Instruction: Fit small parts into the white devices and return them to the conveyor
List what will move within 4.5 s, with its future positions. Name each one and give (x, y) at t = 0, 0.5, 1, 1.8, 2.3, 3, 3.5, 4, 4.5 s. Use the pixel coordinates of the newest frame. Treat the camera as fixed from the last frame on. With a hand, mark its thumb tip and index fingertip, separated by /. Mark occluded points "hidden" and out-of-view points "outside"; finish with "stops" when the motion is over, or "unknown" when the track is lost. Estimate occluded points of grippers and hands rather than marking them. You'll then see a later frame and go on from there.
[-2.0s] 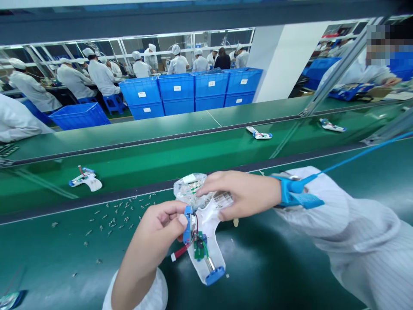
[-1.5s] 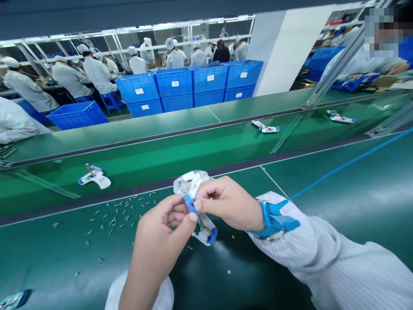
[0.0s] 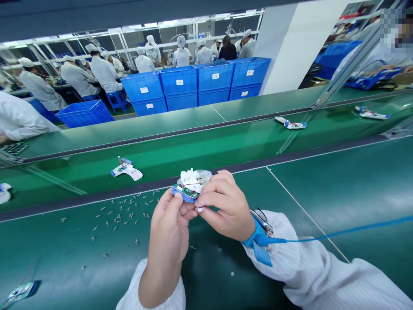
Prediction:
white and blue device with circuit board: (189, 186) (192, 189) (192, 191) (186, 187) (194, 197) (197, 207) (212, 220) (217, 231) (213, 225)
left hand: (184, 189)/(186, 192) (187, 191)/(187, 198) (188, 190)/(185, 192) (184, 188)/(184, 190) (193, 196)/(188, 188) (189, 200)/(189, 185) (195, 215)/(199, 193) (200, 219)/(201, 198) (205, 225)/(205, 190)
right hand: (199, 199)/(197, 206) (201, 202)/(196, 208) (200, 209)/(185, 204) (198, 203)/(194, 208) (203, 189)/(198, 189) (214, 191)/(206, 201) (213, 204)/(230, 227) (219, 210)/(238, 236) (222, 214)/(237, 236)

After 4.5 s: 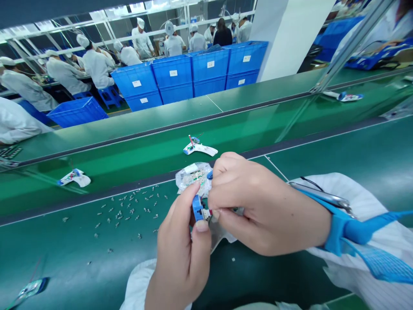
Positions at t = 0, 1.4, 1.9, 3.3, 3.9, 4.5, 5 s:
white and blue device with circuit board: (206, 217) (275, 107) stops
white and blue device with circuit board: (199, 147) (199, 147) (214, 142) (199, 217) (184, 203) (187, 207) (183, 202)
left hand: (202, 216)/(201, 182) (220, 227)/(213, 204) (185, 192)/(182, 181) (184, 190)/(183, 187) (180, 186)/(183, 192) (180, 190)/(184, 186) (181, 188)/(183, 201)

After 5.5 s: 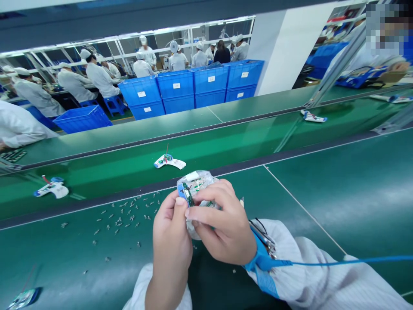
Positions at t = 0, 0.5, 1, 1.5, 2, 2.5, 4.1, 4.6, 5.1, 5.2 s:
white and blue device with circuit board: (189, 201) (184, 201) (185, 204) (200, 209) (215, 226) hidden (231, 206) (281, 119) stops
white and blue device with circuit board: (170, 161) (170, 161) (170, 161) (170, 161) (170, 161) (170, 161) (170, 161) (237, 142) (228, 151) (220, 169)
left hand: (186, 192)/(189, 197) (185, 189)/(189, 190) (180, 188)/(187, 193) (189, 193)/(189, 188) (201, 208)/(202, 197) (203, 220)/(206, 207) (220, 232)/(206, 198) unknown
right hand: (199, 212)/(188, 218) (197, 212)/(200, 225) (202, 219)/(197, 224) (209, 195)/(205, 210) (211, 204)/(224, 227) (220, 214)/(232, 238) (226, 181)/(229, 188) (243, 146)/(246, 142) (235, 159)/(235, 155) (234, 174)/(230, 167)

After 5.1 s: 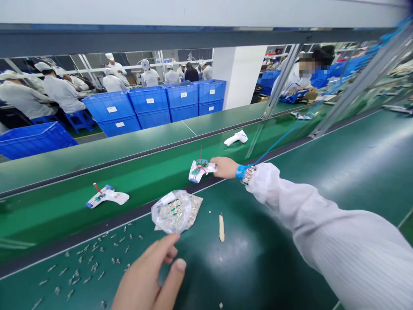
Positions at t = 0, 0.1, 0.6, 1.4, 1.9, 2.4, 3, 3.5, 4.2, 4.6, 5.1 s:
white and blue device with circuit board: (202, 169) (195, 191) (166, 259) (154, 300) outside (159, 307) outside hidden hidden hidden hidden
right hand: (211, 174)/(210, 170) (210, 190)/(206, 184) (199, 256)/(187, 274) (190, 223)/(183, 236) (172, 249)/(176, 257) (193, 239)/(184, 243) (183, 248)/(186, 258) (180, 292)/(188, 299) (190, 250)/(200, 278) (194, 256)/(204, 284) (193, 252)/(208, 276)

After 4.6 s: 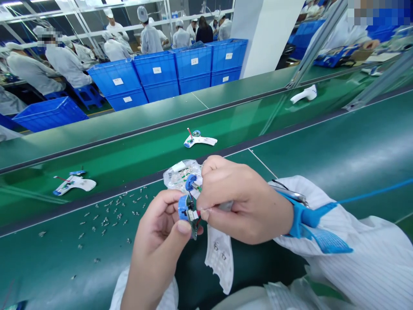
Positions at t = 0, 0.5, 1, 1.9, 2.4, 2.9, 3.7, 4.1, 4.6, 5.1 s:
white and blue device with circuit board: hidden hidden hidden (224, 191) (268, 93) stops
white and blue device with circuit board: (200, 139) (200, 139) (200, 139) (200, 139) (232, 126) (211, 151) (201, 226) (194, 221) (177, 206) (188, 207)
left hand: (189, 211)/(192, 203) (190, 218)/(190, 191) (192, 220)/(187, 191) (202, 221)/(186, 185) unknown
right hand: (205, 202)/(213, 224) (204, 200)/(217, 220) (200, 206)/(217, 224) (213, 170)/(216, 176) (241, 126)/(244, 123) (225, 155)/(219, 150) (209, 183)/(202, 186) (183, 204)/(199, 211) (184, 205)/(181, 212) (198, 187)/(198, 205)

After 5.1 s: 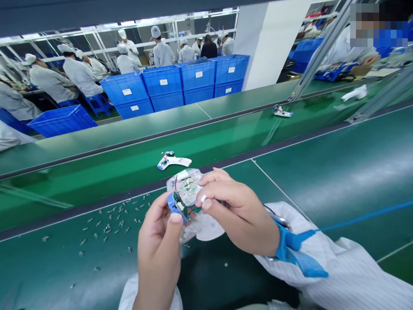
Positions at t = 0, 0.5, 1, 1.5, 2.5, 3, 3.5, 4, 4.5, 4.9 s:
white and blue device with circuit board: (192, 217) (202, 235) (206, 233) (203, 233) (213, 241) (241, 124) (250, 123) stops
white and blue device with circuit board: (174, 161) (174, 161) (174, 161) (174, 161) (174, 161) (174, 161) (217, 145) (209, 234) (199, 235) (208, 230)
left hand: (178, 205)/(178, 191) (187, 224)/(186, 202) (191, 229)/(194, 207) (194, 229)/(195, 203) (214, 241)/(206, 212) (219, 248)/(216, 219) (202, 231)/(205, 216) (181, 202)/(183, 202) (178, 205)/(175, 199) (165, 203)/(168, 194)
right hand: (202, 197)/(201, 215) (208, 215)/(228, 236) (212, 217)/(230, 240) (209, 220)/(234, 232) (218, 229)/(241, 241) (240, 120)/(237, 127) (220, 151)/(222, 148) (218, 189)/(213, 197) (215, 200)/(211, 204) (215, 237)/(192, 225)

